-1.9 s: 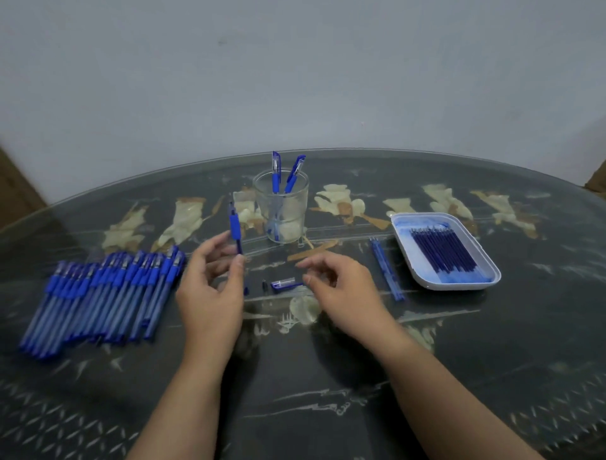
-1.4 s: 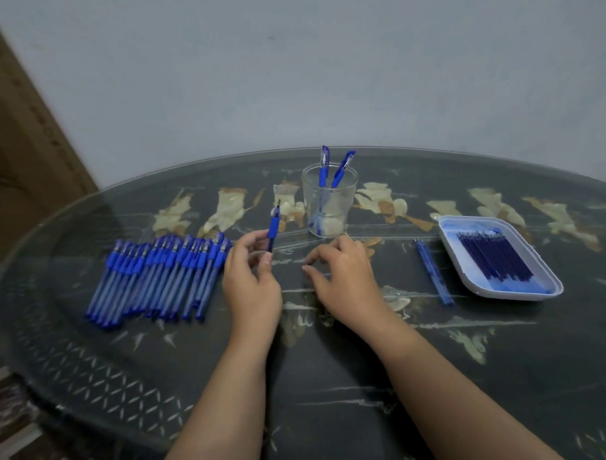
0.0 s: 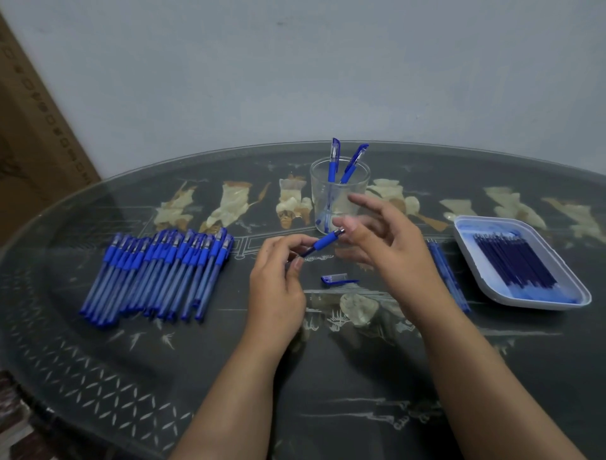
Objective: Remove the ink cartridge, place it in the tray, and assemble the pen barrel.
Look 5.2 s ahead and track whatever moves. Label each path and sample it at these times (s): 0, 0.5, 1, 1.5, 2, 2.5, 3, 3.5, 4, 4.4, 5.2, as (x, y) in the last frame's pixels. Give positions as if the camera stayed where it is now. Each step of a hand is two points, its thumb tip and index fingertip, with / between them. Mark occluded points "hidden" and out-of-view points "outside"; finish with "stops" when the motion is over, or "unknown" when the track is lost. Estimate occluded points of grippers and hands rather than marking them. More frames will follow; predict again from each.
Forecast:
blue ballpoint pen barrel: (309, 251) (309, 252) (310, 250) (311, 251) (311, 252) (312, 242) (336, 258) (337, 259) (333, 263) (336, 257) (400, 220)
clear pen cap with blue clip: (337, 280) (337, 280) (337, 280) (337, 280) (337, 280) (336, 275) (400, 208) (373, 224) (369, 227) (362, 215) (406, 176)
small silver pen tip: (341, 230) (342, 232) (340, 230) (342, 230) (340, 230) (319, 205) (364, 226) hidden hidden hidden hidden
left hand: (295, 264)/(317, 244) (297, 265)/(318, 246) (298, 262)/(317, 244) (298, 263)/(319, 244) (297, 265)/(316, 245) (309, 266)/(313, 233) (324, 273)/(344, 242) (323, 273)/(345, 243) (322, 275)/(347, 245) (328, 272)/(342, 240) (304, 269)/(300, 250)
right hand: (342, 227)/(342, 211) (339, 232)/(344, 237) (342, 230)/(344, 210) (342, 229)/(349, 225) (340, 231)/(342, 224) (340, 278)/(328, 264) (403, 213)/(410, 195) (372, 232)/(378, 218) (369, 233)/(374, 232) (354, 238)/(362, 204) (396, 200)/(406, 179)

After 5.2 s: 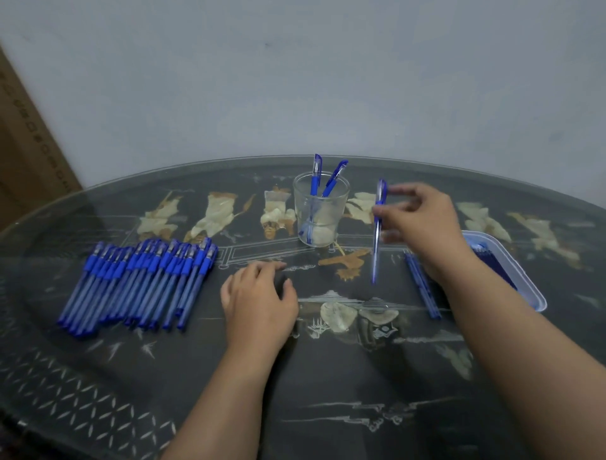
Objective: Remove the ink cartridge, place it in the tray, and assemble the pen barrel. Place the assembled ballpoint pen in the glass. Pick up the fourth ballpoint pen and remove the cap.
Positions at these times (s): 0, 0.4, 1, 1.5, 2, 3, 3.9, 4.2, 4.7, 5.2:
blue ballpoint pen barrel: (377, 232) (365, 147) (339, 195) (326, 201) stops
clear pen cap with blue clip: (382, 192) (395, 113) (350, 164) (339, 171) hidden hidden hidden hidden hidden hidden
blue ballpoint pen barrel: (197, 286) (197, 286) (197, 286) (197, 286) (197, 286) (206, 274) (388, 297) (389, 303) (389, 299) (397, 290)
clear pen cap with blue clip: (212, 251) (212, 251) (212, 251) (212, 251) (212, 251) (209, 252) (350, 287) (342, 297) (343, 293) (318, 278)
left hand: (286, 278)/(282, 260) (284, 277)/(283, 261) (285, 279)/(285, 268) (284, 279)/(285, 268) (174, 272)/(165, 252) (176, 288)/(176, 264) (346, 300)/(354, 270) (347, 301)/(348, 301) (345, 292)/(350, 296) (302, 271)/(324, 282)
right hand: (373, 213)/(382, 194) (375, 139)/(402, 108) (341, 180)/(361, 159) (345, 179)/(359, 168) (281, 283)/(275, 277) (218, 276)/(217, 268) (393, 302)/(376, 290) (370, 310)/(367, 297) (375, 305)/(368, 297) (386, 297)/(383, 298)

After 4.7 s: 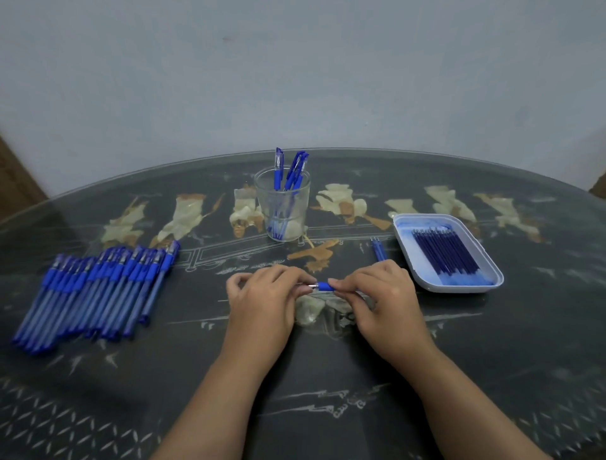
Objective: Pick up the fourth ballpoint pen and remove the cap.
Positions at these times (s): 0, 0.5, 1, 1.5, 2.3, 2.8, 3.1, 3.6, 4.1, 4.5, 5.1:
clear pen cap with blue clip: (305, 285) (280, 273) (284, 285) stops
small silver pen tip: hidden (321, 273) (315, 275) (305, 283) (301, 279) (301, 280) (302, 280) (300, 279) (295, 278) (289, 273) (260, 292)
left hand: (306, 284)/(314, 287) (265, 267)/(287, 276) (286, 286)/(292, 280) (304, 287)/(303, 284) (312, 285)/(308, 265) (304, 273)/(304, 281) (299, 278)/(301, 284) (298, 276)/(302, 280) (296, 270)/(297, 275) (290, 273)/(293, 272) (263, 287)/(260, 270)
right hand: (340, 294)/(332, 287) (350, 285)/(347, 286) (344, 287)/(337, 277) (334, 291)/(327, 282) (331, 285)/(324, 278) stops

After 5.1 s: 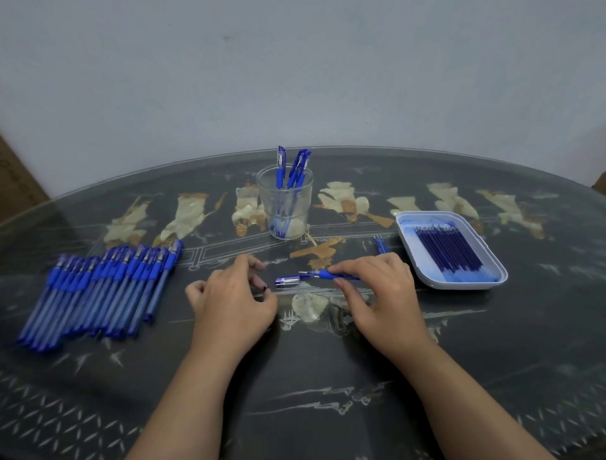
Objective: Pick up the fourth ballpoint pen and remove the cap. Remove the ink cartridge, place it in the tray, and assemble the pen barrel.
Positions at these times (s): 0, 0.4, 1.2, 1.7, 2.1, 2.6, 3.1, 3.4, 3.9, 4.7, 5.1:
blue ballpoint pen barrel: (350, 276) (349, 276) (326, 282) (328, 283) (329, 284) (321, 275) (321, 275) (321, 275) (322, 275) (333, 265) (341, 273)
thin blue ink cartridge: hidden hidden hidden (363, 246) (387, 234) (412, 179) (375, 269) (378, 273) stops
left hand: (267, 285)/(264, 268) (277, 277)/(265, 268) (327, 300)/(317, 280) (323, 300)/(326, 287) (321, 299)/(326, 285) (314, 294)/(317, 280) (314, 295)/(318, 281) (314, 295)/(317, 281) (314, 295)/(319, 281) (329, 285)/(331, 273) (337, 292)/(337, 278)
right hand: (339, 280)/(331, 273) (340, 278)/(330, 265) (335, 270)/(340, 259) (381, 237)/(376, 228) (397, 231)/(415, 220) (411, 177)/(421, 149) (371, 248)/(367, 243) (380, 255)/(366, 248) (385, 251)/(369, 245) (440, 266)/(428, 253) (446, 267)/(432, 260)

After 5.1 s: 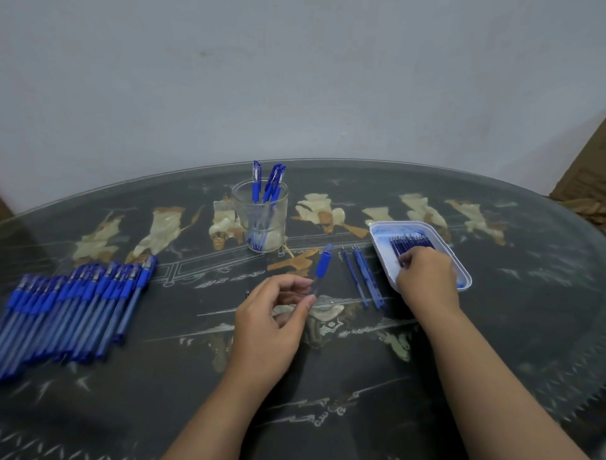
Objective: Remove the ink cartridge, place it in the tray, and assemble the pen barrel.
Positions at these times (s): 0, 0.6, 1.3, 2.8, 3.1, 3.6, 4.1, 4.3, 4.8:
blue ballpoint pen barrel: (315, 285) (313, 285) (319, 289) (199, 270) (206, 268) (249, 282) (253, 281) stops
left hand: (312, 304)/(311, 290) (313, 305)/(312, 291) (315, 308)/(316, 294) (196, 283)/(191, 272) (206, 284)/(203, 271) (244, 297)/(245, 285) stops
right hand: (416, 274)/(404, 268) (360, 236)/(351, 217) (361, 224)/(358, 203) (248, 295)/(250, 279) (249, 280)/(250, 279) (281, 242)/(275, 238) (282, 239)/(274, 235) (269, 250)/(270, 252) (262, 246)/(274, 237)

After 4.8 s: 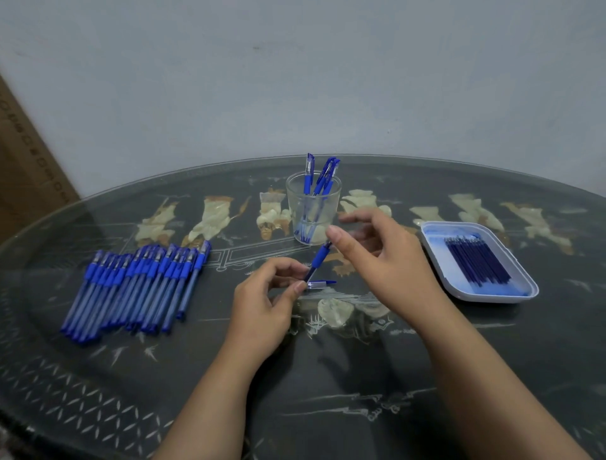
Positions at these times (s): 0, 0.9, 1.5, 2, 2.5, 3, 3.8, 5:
blue ballpoint pen barrel: (310, 272) (312, 271) (311, 270) (309, 270) (294, 261) (306, 265) (316, 271) (313, 269)
clear pen cap with blue clip: (319, 284) (319, 284) (319, 284) (319, 284) (319, 284) (350, 222) (337, 204) (327, 225)
small silver pen tip: (333, 235) (327, 232) (330, 235) (327, 232) (300, 222) (316, 227) (334, 232) hidden
left hand: (302, 287)/(306, 275) (307, 285)/(311, 273) (306, 283)/(312, 270) (304, 283)/(309, 269) (290, 275)/(293, 263) (301, 280)/(304, 267) (309, 285)/(314, 272) (309, 282)/(311, 269)
right hand: (325, 236)/(335, 229) (330, 239)/(321, 222) (326, 238)/(326, 238) (322, 239)/(325, 242) (328, 265)/(323, 252) (354, 232)/(354, 202) (343, 207)/(357, 193) (324, 234)/(333, 217)

